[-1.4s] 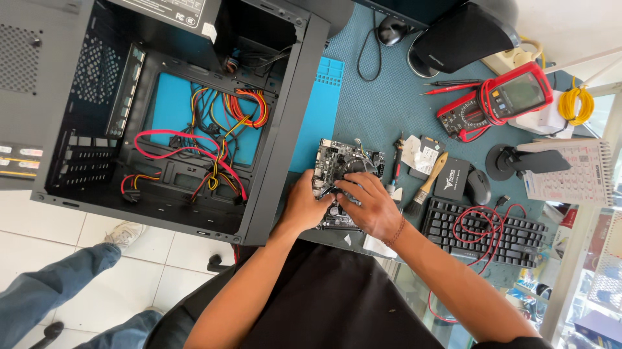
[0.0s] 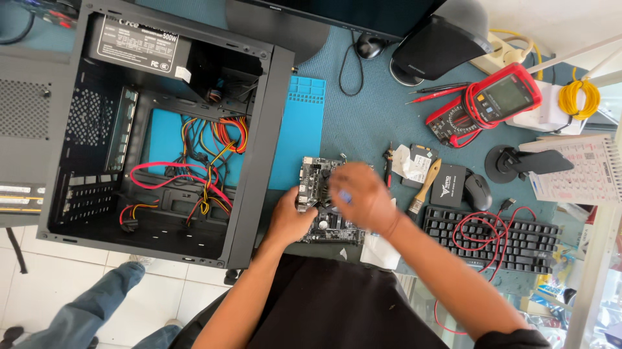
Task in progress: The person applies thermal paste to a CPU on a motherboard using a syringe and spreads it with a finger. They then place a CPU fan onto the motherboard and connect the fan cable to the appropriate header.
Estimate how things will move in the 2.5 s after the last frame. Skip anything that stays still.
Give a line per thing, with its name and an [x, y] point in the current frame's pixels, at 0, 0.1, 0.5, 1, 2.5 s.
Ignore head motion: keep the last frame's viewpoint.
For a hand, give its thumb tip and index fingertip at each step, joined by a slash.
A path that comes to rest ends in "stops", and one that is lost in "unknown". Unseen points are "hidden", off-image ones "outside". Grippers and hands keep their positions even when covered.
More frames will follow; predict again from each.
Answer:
CPU fan cable with connector: [343, 158] [347, 158] [346, 160] [347, 162] [356, 168]
left hand: [310, 209]/[304, 196] [316, 199]/[305, 202] [317, 189]/[305, 193] [341, 168]/[338, 150] [370, 174]/[366, 160]
right hand: [334, 187]/[332, 188] [353, 158]/[352, 155] [361, 172]/[368, 157] [363, 177]/[365, 162] [360, 182]/[364, 167]

